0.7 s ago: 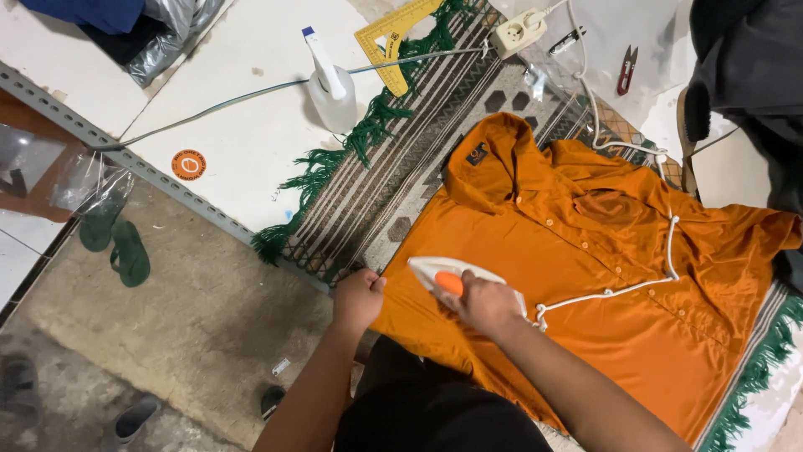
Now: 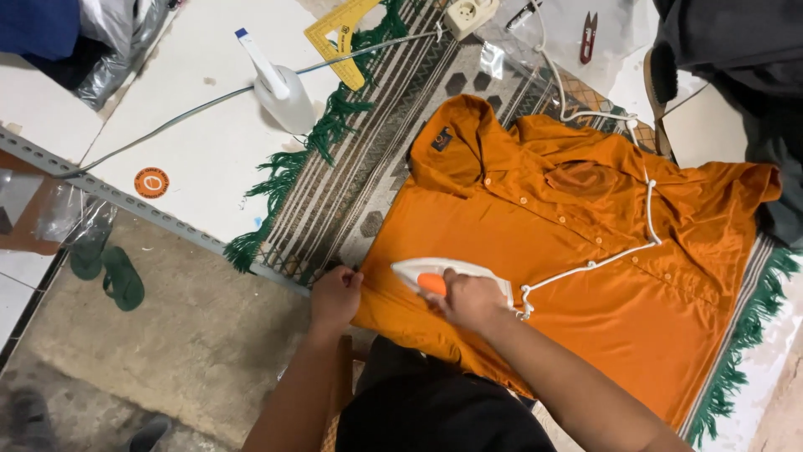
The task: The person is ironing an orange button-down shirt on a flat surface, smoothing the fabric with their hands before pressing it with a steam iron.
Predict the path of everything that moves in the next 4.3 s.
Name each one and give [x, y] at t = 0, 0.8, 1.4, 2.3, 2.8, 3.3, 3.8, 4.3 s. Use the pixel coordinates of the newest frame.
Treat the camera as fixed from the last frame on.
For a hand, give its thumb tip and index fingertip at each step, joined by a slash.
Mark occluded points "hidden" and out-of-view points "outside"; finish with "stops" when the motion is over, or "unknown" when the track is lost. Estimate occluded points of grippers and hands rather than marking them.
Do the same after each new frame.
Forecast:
white and orange iron: [449, 284] [537, 338] [691, 358] [736, 361] [640, 383] [663, 438] [652, 422] [566, 379]
orange button-down shirt: [567, 257] [558, 261] [581, 275] [579, 268] [575, 274] [560, 273] [564, 276] [554, 273]
left hand: [363, 274]/[359, 281] [352, 273]/[347, 277] [496, 335]/[475, 303] [524, 397]/[527, 378] [542, 408]/[549, 404] [538, 405]/[543, 402] [485, 383]/[478, 382] [434, 369]/[422, 367]
right hand: [433, 297]/[453, 283] [513, 342]/[536, 334] [695, 341]/[712, 352] [743, 345]/[754, 357] [623, 404]/[635, 393] outside/[658, 447] [653, 434]/[663, 417] [561, 391]/[579, 378]

